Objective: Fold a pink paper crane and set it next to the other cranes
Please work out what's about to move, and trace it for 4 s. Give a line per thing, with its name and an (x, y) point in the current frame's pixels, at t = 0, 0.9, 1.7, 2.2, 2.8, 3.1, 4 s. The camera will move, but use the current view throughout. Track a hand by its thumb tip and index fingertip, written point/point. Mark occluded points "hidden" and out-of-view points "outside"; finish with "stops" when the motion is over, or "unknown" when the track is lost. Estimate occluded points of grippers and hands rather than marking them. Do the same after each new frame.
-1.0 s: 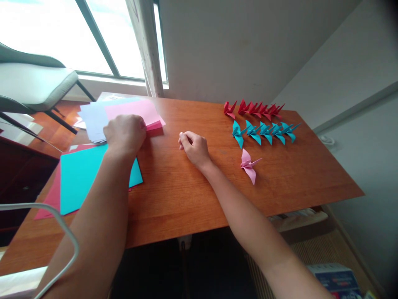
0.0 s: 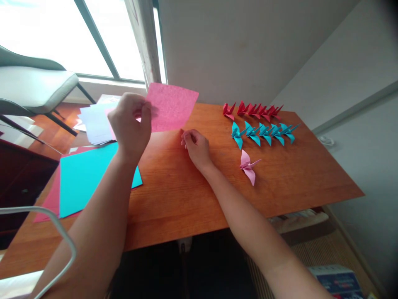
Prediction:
pink square paper sheet: (169, 108) (182, 129) (182, 134) (187, 131) (168, 120) (169, 116) (176, 126)
left hand: (148, 106)/(149, 104) (168, 122)/(167, 121) (169, 123)/(169, 120) (172, 121)/(172, 125) (156, 122)/(157, 118) (158, 122)/(157, 118) (164, 125)/(160, 125)
right hand: (185, 131)/(183, 139) (200, 126)/(200, 124) (196, 129)/(195, 130) (206, 124)/(208, 131) (200, 137)/(188, 129) (193, 131)/(191, 132) (188, 137)/(191, 124)

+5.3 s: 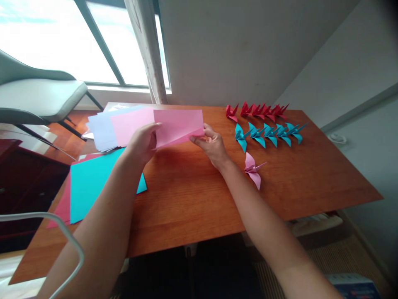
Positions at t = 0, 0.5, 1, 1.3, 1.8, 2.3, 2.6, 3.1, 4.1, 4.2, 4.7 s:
pink square paper sheet: (178, 126) (190, 126) (191, 128) (189, 129) (188, 131) (189, 132) (192, 131) (192, 140) (188, 160) (190, 163) (202, 169)
left hand: (165, 126)/(165, 123) (181, 125)/(178, 122) unknown
right hand: (190, 137)/(191, 137) (196, 130)/(202, 132) (201, 127)/(203, 128) (201, 128)/(201, 129) (204, 126)/(207, 129) (205, 126)/(208, 124) (209, 125)/(212, 124) (216, 121)/(206, 124) (209, 176)/(194, 175) (208, 178)/(197, 179) (212, 182)/(207, 185)

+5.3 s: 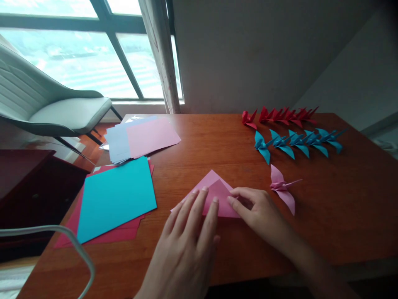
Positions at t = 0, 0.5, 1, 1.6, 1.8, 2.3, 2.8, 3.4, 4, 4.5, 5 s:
pink square paper sheet: (213, 194) (210, 194) (210, 203) (210, 207) (213, 208) stops
left hand: (211, 234)/(220, 199) (247, 260)/(232, 211) (245, 257)/(230, 209) (244, 256)/(228, 211) (243, 255)/(230, 209) (244, 256)/(231, 210) (244, 253)/(231, 209) stops
right hand: (229, 199)/(226, 203) (231, 186)/(219, 179) (224, 188)/(211, 181) (214, 186)/(213, 187) (220, 189)/(218, 189) (219, 184)/(215, 188) (219, 184)/(216, 190) (220, 185)/(217, 187) stops

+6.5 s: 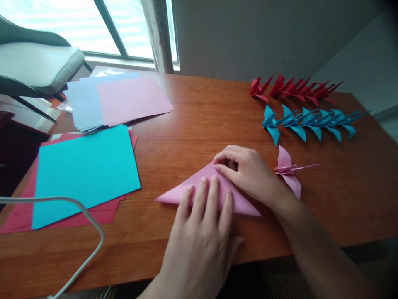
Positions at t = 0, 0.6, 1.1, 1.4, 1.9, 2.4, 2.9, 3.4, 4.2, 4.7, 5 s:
pink square paper sheet: (209, 189) (217, 189) (214, 192) (219, 193) (214, 181) (217, 187) (218, 192) (219, 191) (219, 191) (215, 191) (212, 191)
left hand: (239, 232)/(230, 191) (230, 217)/(222, 194) (198, 186)/(213, 187) (209, 189)/(217, 185) (213, 205)/(226, 185) (211, 204)/(222, 189) (209, 203)/(220, 187) (207, 203)/(220, 184) (211, 203)/(220, 187) (186, 206)/(216, 188) (164, 205)/(193, 182)
right hand: (219, 165)/(216, 169) (218, 169)/(214, 170) (216, 177)/(212, 175) (217, 181)/(211, 175) (220, 193)/(213, 171) (217, 204)/(217, 174) (270, 222)/(266, 191) (211, 264)/(225, 222) (208, 254)/(214, 215) stops

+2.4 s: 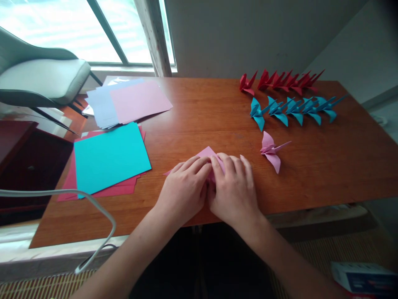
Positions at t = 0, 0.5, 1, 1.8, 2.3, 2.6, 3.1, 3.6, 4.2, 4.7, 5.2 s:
left hand: (206, 178)/(215, 167) (204, 178)/(213, 166) (203, 178)/(213, 164) (206, 178)/(213, 167) (186, 181)/(210, 167) (170, 181)/(191, 164) (202, 211)/(207, 183) (214, 226)/(208, 184) (213, 224)/(207, 183) (220, 230)/(202, 183) (226, 228)/(215, 185)
right hand: (211, 179)/(210, 156) (254, 191)/(250, 167) (207, 221)/(217, 191) (205, 214)/(209, 187) (205, 214)/(210, 188) (206, 213)/(210, 186) (203, 210)/(206, 182) (219, 215)/(232, 183) unknown

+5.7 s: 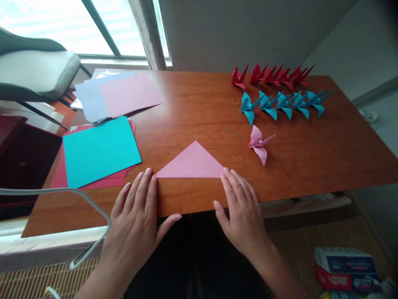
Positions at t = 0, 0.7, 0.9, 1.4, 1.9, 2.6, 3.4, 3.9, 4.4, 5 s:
pink square paper sheet: (195, 162) (193, 164) (193, 164) (196, 165) (199, 172) (199, 170) (205, 164) (202, 169) (203, 173) (202, 193)
left hand: (180, 215)/(158, 175) (201, 214)/(190, 178) (200, 214)/(190, 179) (200, 214)/(190, 181) (201, 212)/(192, 180) (200, 211)/(192, 179) (193, 208)/(190, 181) (194, 198)/(196, 179) (192, 200)/(200, 176) (183, 213)/(193, 191)
right hand: (218, 201)/(221, 175) (219, 201)/(229, 176) (223, 201)/(234, 176) (213, 180)/(214, 161) (224, 185)/(224, 167) (220, 186)/(212, 175) (218, 192)/(211, 190) (201, 202)/(199, 201) (206, 200)/(204, 180) (222, 221)/(211, 197)

